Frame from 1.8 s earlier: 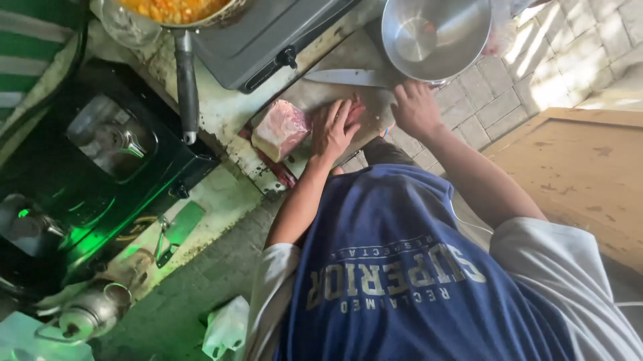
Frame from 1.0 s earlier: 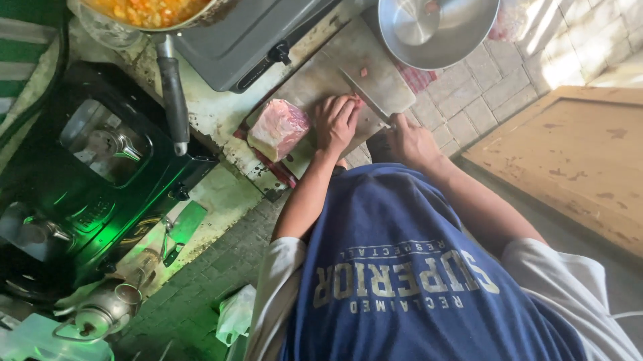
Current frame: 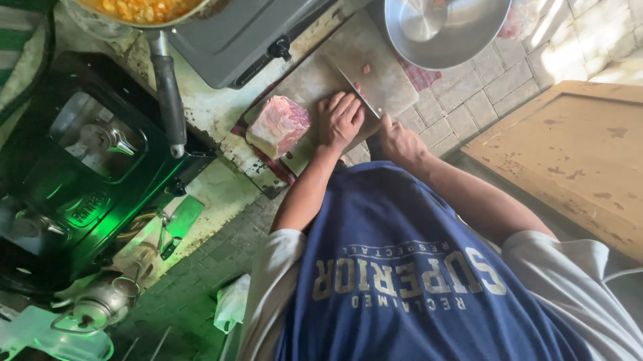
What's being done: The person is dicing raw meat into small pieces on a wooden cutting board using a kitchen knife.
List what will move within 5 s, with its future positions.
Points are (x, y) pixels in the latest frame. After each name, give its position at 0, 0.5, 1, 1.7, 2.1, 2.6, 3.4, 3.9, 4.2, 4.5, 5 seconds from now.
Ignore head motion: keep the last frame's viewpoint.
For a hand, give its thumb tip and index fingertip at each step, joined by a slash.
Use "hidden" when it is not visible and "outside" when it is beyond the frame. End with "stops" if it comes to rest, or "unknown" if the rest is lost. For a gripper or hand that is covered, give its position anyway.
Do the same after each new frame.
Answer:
kitchen knife: (362, 97) (367, 107) (384, 130) (372, 110) (374, 124) (382, 130) (356, 100) (375, 111) (363, 90) (389, 90) (392, 99)
strip of raw meat: (355, 108) (354, 111) (355, 112) (357, 114) hidden hidden hidden hidden (352, 111) (339, 112) (339, 114)
left hand: (362, 106)/(361, 100) (361, 117)/(359, 108) (358, 109)/(360, 104) (360, 119)/(358, 108) (359, 116)/(358, 109) (355, 112)/(355, 106) (355, 115)/(355, 106) (358, 113)/(355, 107) (358, 119)/(354, 110) (393, 131)/(388, 126) (380, 111)/(375, 115)
right hand: (386, 134)/(387, 127) (392, 142)/(394, 132) (410, 170)/(410, 160) (398, 146)/(396, 129) (398, 161)/(399, 150) (411, 170)/(410, 161) (380, 134)/(384, 131) (401, 143)/(402, 134) (384, 120)/(390, 112) (407, 119)/(417, 108) (406, 131)/(415, 120)

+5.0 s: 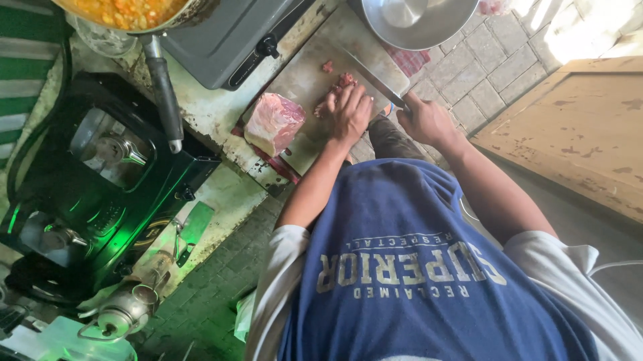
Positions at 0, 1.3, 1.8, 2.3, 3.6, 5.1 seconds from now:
kitchen knife: (382, 85) (394, 83) (393, 81) (394, 89) stops
strip of raw meat: (329, 102) (350, 99) stops
small raw meat trimmings: (346, 79) hidden hidden hidden outside hidden
left hand: (370, 97)/(366, 102) (354, 58)/(358, 43) (360, 63)/(360, 52) (358, 71)/(358, 58) outside outside
right hand: (398, 115)/(407, 104) (414, 116)/(421, 114) (405, 123)/(413, 115) (407, 128)/(413, 119) (410, 121)/(414, 117) (411, 119)/(414, 114)

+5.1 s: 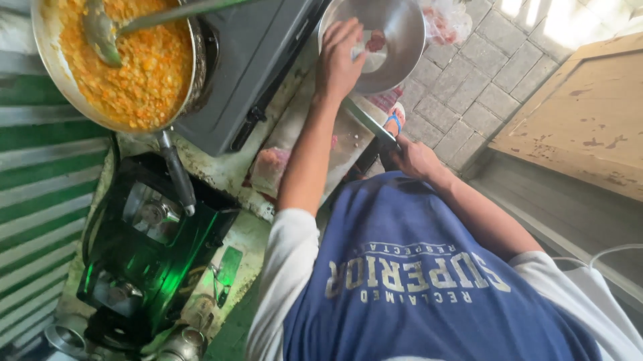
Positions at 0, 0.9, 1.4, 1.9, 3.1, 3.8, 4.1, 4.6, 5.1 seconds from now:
kitchen knife: (375, 126) (375, 124) (376, 125) (373, 123) (372, 125) (342, 154) (343, 157) (328, 144) (310, 135)
strip of raw meat: (334, 142) (323, 145) (317, 146) (317, 147) (319, 148) (315, 148) stops
left hand: (365, 51)/(362, 29) (345, 123)/(341, 127) (359, 144)/(355, 147) (357, 137)/(355, 140) (316, 138)/(313, 132) (329, 147)/(326, 142) (327, 149)/(324, 142) (328, 145)/(325, 141) (328, 143)/(327, 141)
right hand: (390, 151)/(395, 144) (390, 158)/(398, 151) (390, 156)/(397, 149) (390, 157)/(397, 150) (388, 159)/(392, 145) (374, 180)/(354, 162) (379, 183)/(355, 164) (365, 167)/(345, 152) (345, 161)/(326, 145)

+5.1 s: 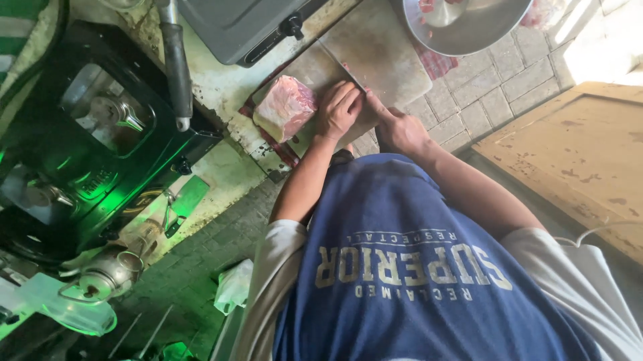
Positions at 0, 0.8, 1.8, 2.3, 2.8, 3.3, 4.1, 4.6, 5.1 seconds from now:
kitchen knife: (352, 76) (364, 100) (355, 94) (367, 107) (358, 74) (359, 103) (363, 114) (360, 101) (379, 95)
pile of diced raw meat: hidden (359, 91) (359, 91) (359, 91) (359, 91) (359, 91) (359, 91) (359, 91) (369, 77)
left hand: (362, 93)/(362, 89) (362, 102)/(358, 99) (356, 100)/(356, 94) (359, 101)/(357, 94) (359, 106)/(356, 104) (356, 108)/(355, 103) (351, 106)/(352, 100) (355, 107)/(353, 103) (354, 101)/(352, 100)
right hand: (380, 120)/(367, 94) (398, 139)/(383, 116) (381, 135)/(369, 108) (398, 147)/(384, 122) (393, 117)/(380, 93) (392, 140)/(376, 119) (391, 161)/(379, 129) (394, 140)/(379, 116) (404, 134)/(391, 108)

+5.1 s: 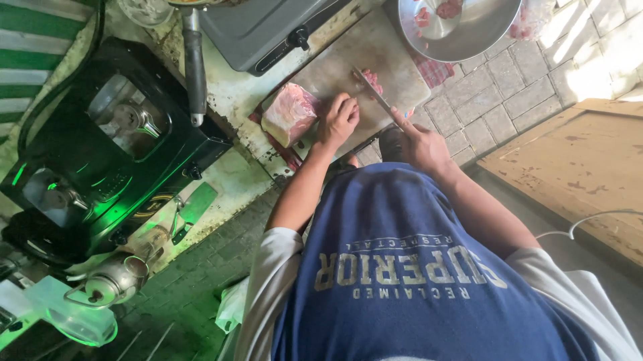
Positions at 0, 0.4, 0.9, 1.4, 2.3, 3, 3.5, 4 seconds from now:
kitchen knife: (380, 98) (382, 97) (377, 106) (374, 107) (362, 91) (372, 107) stops
strip of raw meat: (354, 109) (362, 97) (361, 101) hidden hidden hidden hidden hidden
left hand: (356, 105)/(355, 104) (369, 99)/(365, 94) (366, 103)/(362, 94) (364, 101)/(363, 96) (363, 104)/(367, 99) (359, 108)/(362, 102) (359, 103)/(358, 97) (360, 103)/(361, 97)
right hand: (404, 135)/(391, 110) (403, 137)/(395, 109) (403, 143)/(391, 119) (403, 148)/(389, 122) (389, 132)/(376, 103) (402, 145)/(389, 122) stops

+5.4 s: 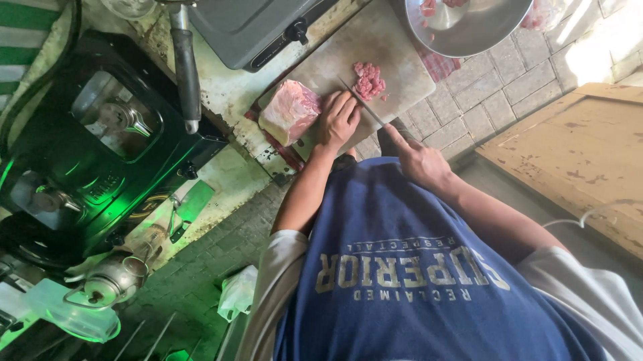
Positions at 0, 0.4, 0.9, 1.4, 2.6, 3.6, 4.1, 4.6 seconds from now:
kitchen knife: (369, 109) (351, 84) (369, 94) (366, 116) (371, 101) (387, 104) (383, 105) (480, 82)
pile of diced raw meat: (369, 81) (369, 81) (370, 80) (368, 83) (368, 83) (369, 79) (365, 85) (454, 1)
left hand: (358, 104)/(357, 97) (358, 102)/(357, 95) (358, 109)/(356, 102) (353, 107)/(352, 103) (359, 104)/(356, 94) (365, 97)/(359, 54) (372, 99)/(356, 69) (462, 27)/outside
right hand: (402, 152)/(386, 125) (387, 133)/(370, 103) (398, 133)/(383, 104) (398, 156)/(384, 129) (400, 138)/(385, 112) (397, 136)/(398, 107) (391, 144)/(392, 114) (480, 146)/(494, 102)

